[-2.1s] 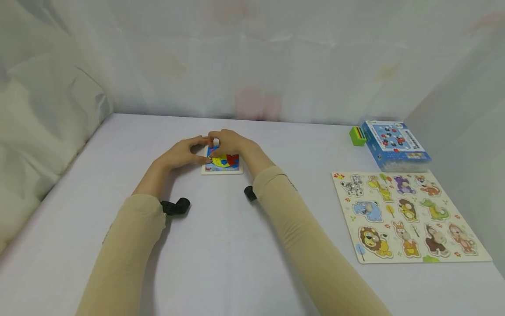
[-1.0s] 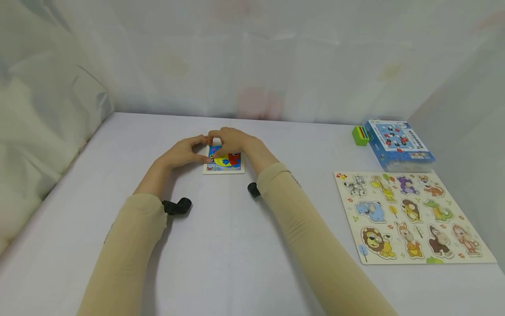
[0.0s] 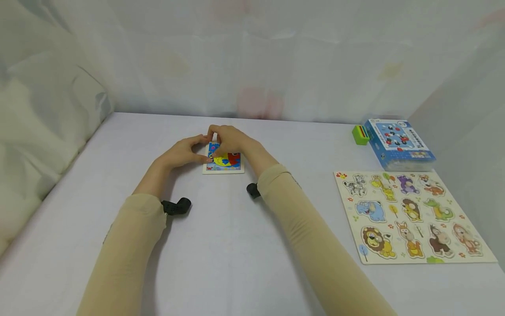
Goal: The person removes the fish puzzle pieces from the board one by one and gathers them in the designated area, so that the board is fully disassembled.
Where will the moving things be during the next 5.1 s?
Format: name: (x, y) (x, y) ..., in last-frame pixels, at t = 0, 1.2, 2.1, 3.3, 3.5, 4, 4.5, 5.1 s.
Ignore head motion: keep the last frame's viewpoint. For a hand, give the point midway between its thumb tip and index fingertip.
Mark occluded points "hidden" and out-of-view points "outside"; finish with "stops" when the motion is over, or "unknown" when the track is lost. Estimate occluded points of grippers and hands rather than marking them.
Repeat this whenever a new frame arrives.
blue corner jigsaw piece: (214, 147) (251, 137) (275, 138) stops
right hand: (204, 147) (244, 131) (269, 133) (270, 137) (271, 136) (262, 132) (233, 139) (215, 145)

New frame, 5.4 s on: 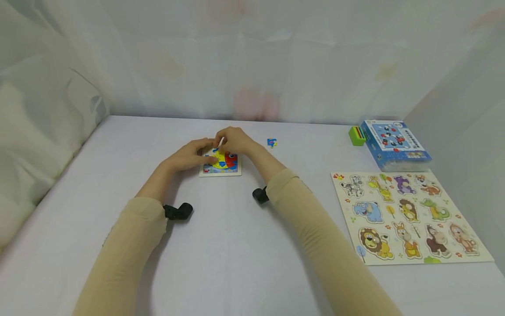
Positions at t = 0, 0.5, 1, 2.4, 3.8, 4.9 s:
yellow and blue jigsaw piece: (219, 152) (217, 150) (218, 150) (220, 150) (220, 149) (244, 134)
right hand: (211, 149) (210, 150) (210, 152) (211, 150) (213, 144) (236, 128)

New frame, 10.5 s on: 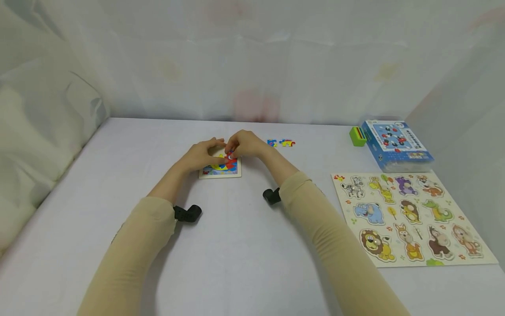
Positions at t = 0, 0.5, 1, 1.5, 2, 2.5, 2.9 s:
red and blue fish-eye jigsaw piece: (231, 155) (231, 155) (231, 151) (230, 151) (237, 142) (263, 133) (280, 132)
right hand: (223, 155) (222, 155) (222, 151) (222, 149) (229, 139) (255, 131) (274, 127)

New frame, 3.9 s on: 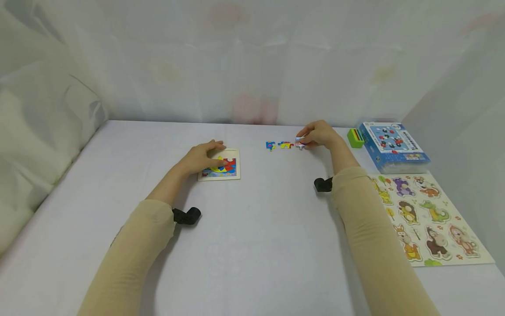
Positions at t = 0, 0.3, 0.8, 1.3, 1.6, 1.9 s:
right hand: (295, 139) (294, 141) (295, 142) (294, 142) (294, 137) (283, 134)

